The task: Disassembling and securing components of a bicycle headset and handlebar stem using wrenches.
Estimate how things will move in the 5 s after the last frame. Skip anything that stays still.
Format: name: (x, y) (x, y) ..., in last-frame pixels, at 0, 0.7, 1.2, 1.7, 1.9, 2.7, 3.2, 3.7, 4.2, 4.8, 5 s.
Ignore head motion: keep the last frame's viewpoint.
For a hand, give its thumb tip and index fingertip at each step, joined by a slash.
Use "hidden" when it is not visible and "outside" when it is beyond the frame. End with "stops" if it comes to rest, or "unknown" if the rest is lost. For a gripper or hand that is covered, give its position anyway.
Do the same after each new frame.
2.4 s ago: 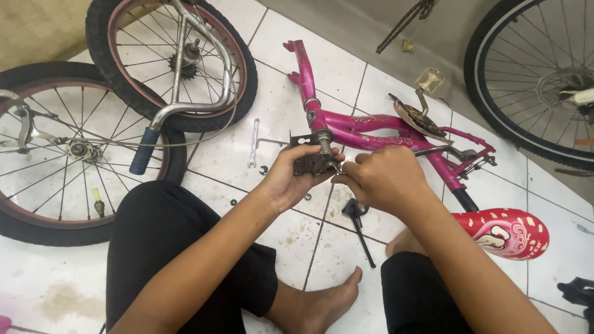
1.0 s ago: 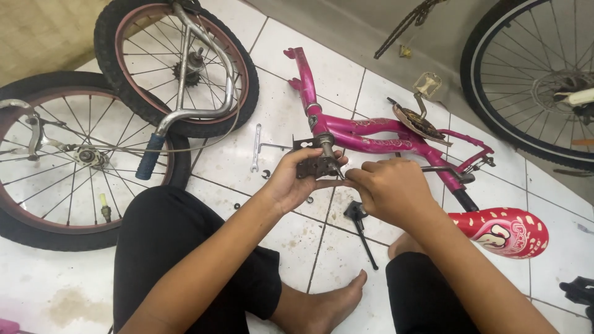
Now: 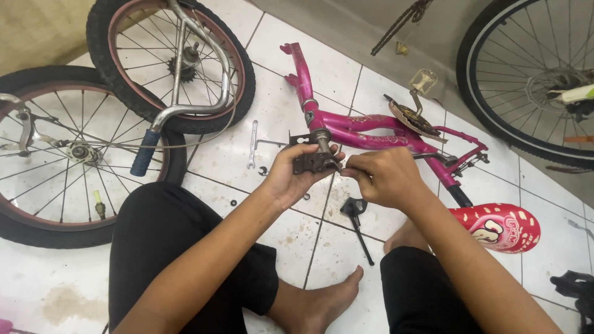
long offset ring wrench: (390, 163) (394, 166) (390, 163) (391, 165) (393, 167) (395, 171) (393, 166) (390, 165) (401, 171) (373, 178) (375, 177)
left hand: (317, 145)/(319, 139) (320, 145)/(327, 143) (319, 146)/(322, 142) (318, 145)/(322, 138) (318, 144)/(326, 141) (320, 144)/(330, 143) (320, 144)/(322, 142) (318, 143)/(323, 141) (312, 133)/(323, 140) (326, 161)/(312, 137) (324, 160)/(311, 143)
right hand: (347, 168)/(351, 173) (353, 175)/(356, 176) (350, 171)/(353, 173) (348, 170)/(352, 175) (348, 172)/(351, 174) (350, 174)/(360, 176) (350, 173)/(371, 175) (347, 170)/(374, 179) (359, 181)/(389, 182) (325, 171)/(337, 158) (326, 172)/(336, 163)

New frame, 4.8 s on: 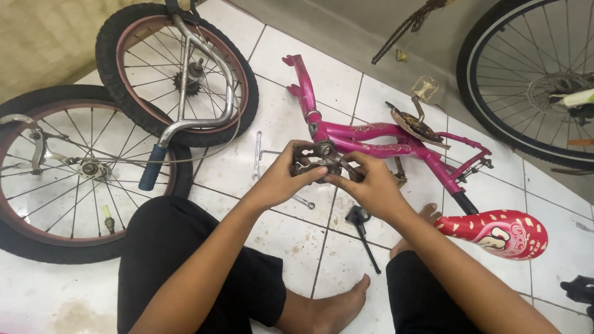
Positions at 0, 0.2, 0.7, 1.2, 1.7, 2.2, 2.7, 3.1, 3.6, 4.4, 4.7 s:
long offset ring wrench: (376, 186) (377, 185) (378, 183) (371, 190) (365, 196) (364, 199) (360, 195) (359, 195) (362, 194) (382, 199) (384, 195)
left hand: (328, 169)/(314, 146) (327, 169)/(313, 151) (309, 148)/(300, 157) (322, 156)/(304, 156) (322, 155)/(301, 155) (313, 157)/(301, 158) (300, 163)/(296, 162) (304, 164)/(294, 163) (315, 153)/(297, 151) (329, 157)/(308, 128) (331, 181)/(310, 133)
right hand: (328, 179)/(339, 166) (329, 180)/(338, 171) (336, 175)/(339, 172) (334, 175)/(335, 177) (335, 178)/(333, 182) (336, 178)/(335, 179) (333, 177)/(335, 178) (330, 179)/(331, 177) (329, 178)/(329, 181) (353, 185)/(357, 194) (348, 183)/(355, 189)

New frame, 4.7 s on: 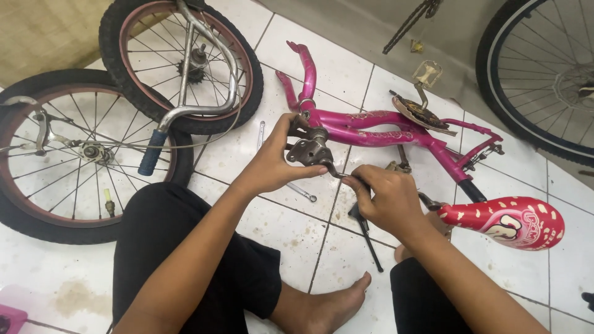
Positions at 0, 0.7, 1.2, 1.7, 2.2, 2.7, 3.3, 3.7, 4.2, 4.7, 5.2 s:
pink bicycle frame with fork, stem and red saddle: (390, 128) (385, 128) (384, 128) (383, 131) (385, 129) (387, 128) (384, 127) (383, 126) (380, 131) (377, 133) (378, 128)
long offset ring wrench: (383, 189) (371, 199) (371, 196) (361, 192) (355, 189) (347, 182) (360, 155) (360, 152) (356, 161) (364, 168) (372, 157)
left hand: (329, 173)/(309, 124) (315, 135)/(305, 125) (316, 137)/(306, 127) (314, 137)/(314, 137) (316, 139)/(312, 147) (310, 139)/(301, 109) (315, 141)/(317, 133) (299, 147)/(304, 94) (304, 174)/(307, 109) (327, 142)/(314, 114) (316, 142)/(303, 124)
right hand: (346, 175)/(354, 182) (339, 183)/(345, 198) (342, 184)/(352, 202) (346, 174)/(346, 179) (341, 175)/(347, 173) (332, 165)/(331, 177) (331, 144)/(346, 141) (328, 150)/(339, 130) (342, 157)/(345, 141) (352, 168)/(353, 159) (342, 157)/(354, 129)

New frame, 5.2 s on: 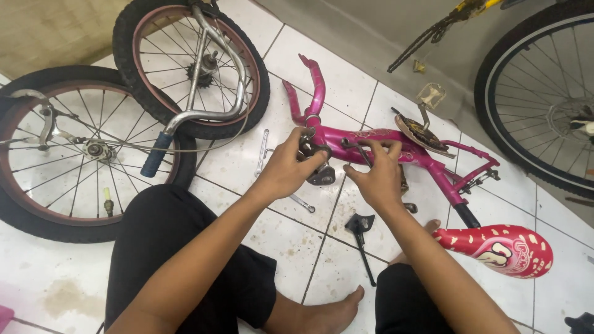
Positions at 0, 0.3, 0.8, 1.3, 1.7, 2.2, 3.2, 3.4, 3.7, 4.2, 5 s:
long offset ring wrench: (377, 173) (373, 167) (377, 169) (383, 177) (391, 202) (386, 210) (393, 192) (391, 192) (388, 195) (381, 200) (371, 212)
left hand: (327, 154)/(314, 136) (319, 154)/(314, 147) (317, 158)/(312, 151) (320, 159)/(316, 152) (316, 154)/(312, 147) (316, 154)/(310, 145) (336, 179)/(315, 144) (337, 184)/(314, 144) (333, 164)/(312, 149) (332, 159)/(314, 150) (314, 158)/(318, 157)
right hand: (348, 170)/(361, 144) (341, 165)/(354, 145) (342, 166)/(358, 148) (349, 173)/(366, 153) (359, 187)/(360, 183) (342, 202)/(343, 197) (351, 191)/(348, 186) (350, 190)/(345, 183) (344, 191)/(342, 184) (342, 194)/(346, 200) (335, 203)/(338, 212)

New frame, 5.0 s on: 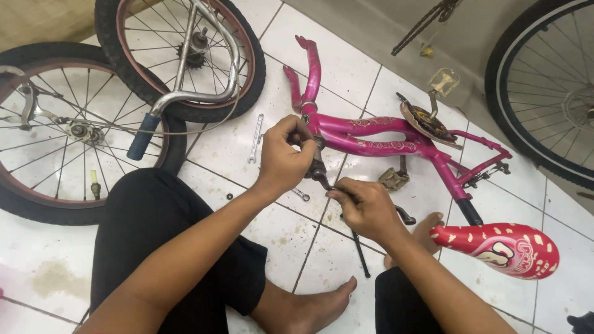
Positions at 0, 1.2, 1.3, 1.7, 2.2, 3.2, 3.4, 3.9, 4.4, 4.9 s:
pink bicycle frame with fork, stem and red saddle: (390, 137) (390, 133) (391, 132) (387, 131) (385, 136) (383, 142) (378, 143) (372, 146) (379, 145) (380, 137)
long offset ring wrench: (367, 199) (386, 204) (387, 201) (369, 166) (368, 159) (370, 160) (368, 167) (322, 127) (334, 120) (341, 107)
left hand: (308, 143)/(312, 142) (303, 142)/(304, 141) (301, 143)/(302, 141) (294, 148)/(298, 149) (292, 158)/(299, 160) (289, 166)/(295, 164) (281, 171)/(287, 169) (289, 173)/(281, 175) (292, 176)/(289, 174) (296, 143)/(292, 142)
right hand: (329, 190)/(333, 199) (348, 194)/(356, 188) (359, 190)/(362, 179) (337, 158)/(352, 132) (333, 159)/(351, 144) (335, 172)/(347, 147) (337, 167)/(343, 155) (290, 108)/(301, 109) (308, 94)/(314, 100) (317, 80)/(324, 85)

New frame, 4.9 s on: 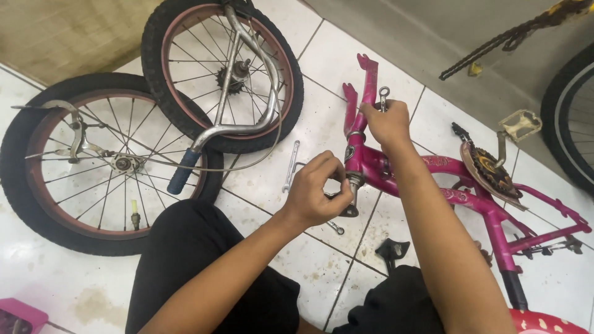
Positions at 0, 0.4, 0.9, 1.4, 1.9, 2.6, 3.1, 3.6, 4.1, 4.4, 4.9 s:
pink bicycle frame with fork, stem and red saddle: (436, 179) (436, 184) (447, 191) (454, 192) (453, 193) (453, 192) (451, 188) (452, 191) (442, 187) stops
long offset ring wrench: (388, 136) (431, 180) (413, 254) (414, 245) (422, 241) (409, 241) (412, 240) (410, 244) (400, 245) (397, 242) (386, 245)
left hand: (347, 184)/(342, 183) (347, 151)/(351, 165) (357, 161)/(362, 139) (363, 170)/(365, 142) (359, 169)/(370, 146) (380, 190)/(365, 179) (379, 195)/(368, 183) (362, 169)/(365, 138) (344, 167)/(353, 156) (341, 171)/(353, 152) (337, 170)/(347, 152)
right hand: (365, 107)/(371, 111) (406, 150)/(404, 152) (383, 238)/(373, 226) (384, 228)/(375, 219) (389, 225)/(381, 218) (381, 217)/(376, 221) (380, 219)/(382, 223) (373, 222)/(375, 238) (365, 223)/(369, 245) (362, 220)/(368, 245) (350, 228)/(357, 249)

